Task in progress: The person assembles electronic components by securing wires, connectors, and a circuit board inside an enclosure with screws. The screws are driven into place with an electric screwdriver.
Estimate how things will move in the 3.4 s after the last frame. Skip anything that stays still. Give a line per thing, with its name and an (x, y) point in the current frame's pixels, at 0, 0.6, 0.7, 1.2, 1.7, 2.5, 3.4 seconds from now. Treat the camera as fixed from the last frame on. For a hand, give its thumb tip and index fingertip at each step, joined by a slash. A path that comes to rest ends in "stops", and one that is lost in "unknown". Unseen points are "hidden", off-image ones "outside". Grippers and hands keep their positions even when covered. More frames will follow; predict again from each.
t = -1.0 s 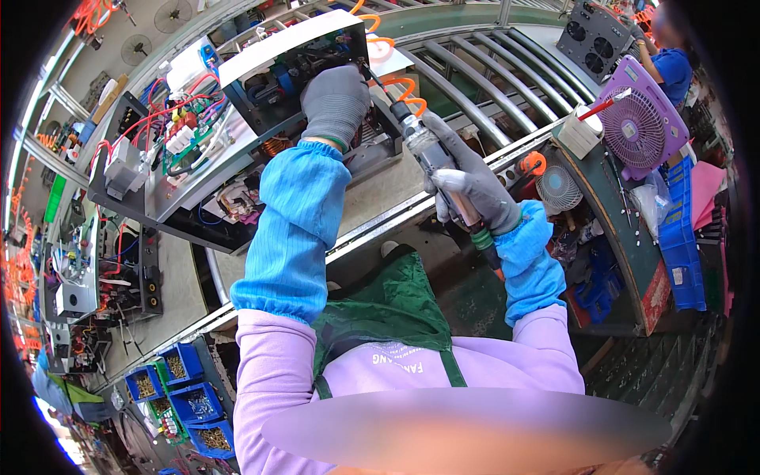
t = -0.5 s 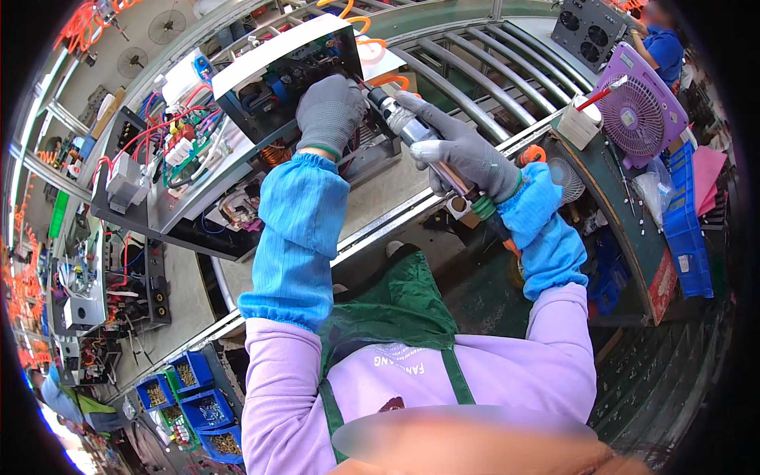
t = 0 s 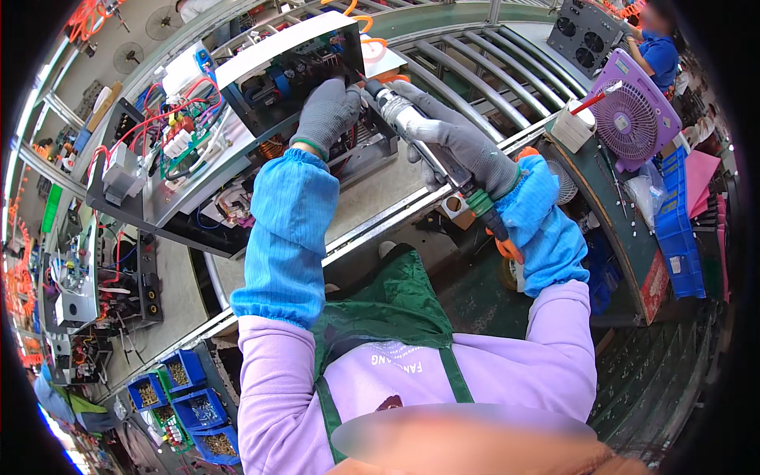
electric screwdriver: (432, 145) (426, 154) (436, 174) (480, 225) (463, 223) stops
left hand: (355, 86)/(345, 92) (358, 89)/(348, 86) (353, 107)/(346, 98) (308, 198)/(310, 205) (258, 195)/(264, 199) (263, 193)/(268, 197) (235, 307)/(224, 293)
right hand: (415, 130)/(400, 89) (413, 149)/(405, 94) (436, 193)/(424, 119) (479, 222)/(482, 218) (421, 127)/(423, 119) (387, 65)/(394, 55) (428, 58)/(410, 45)

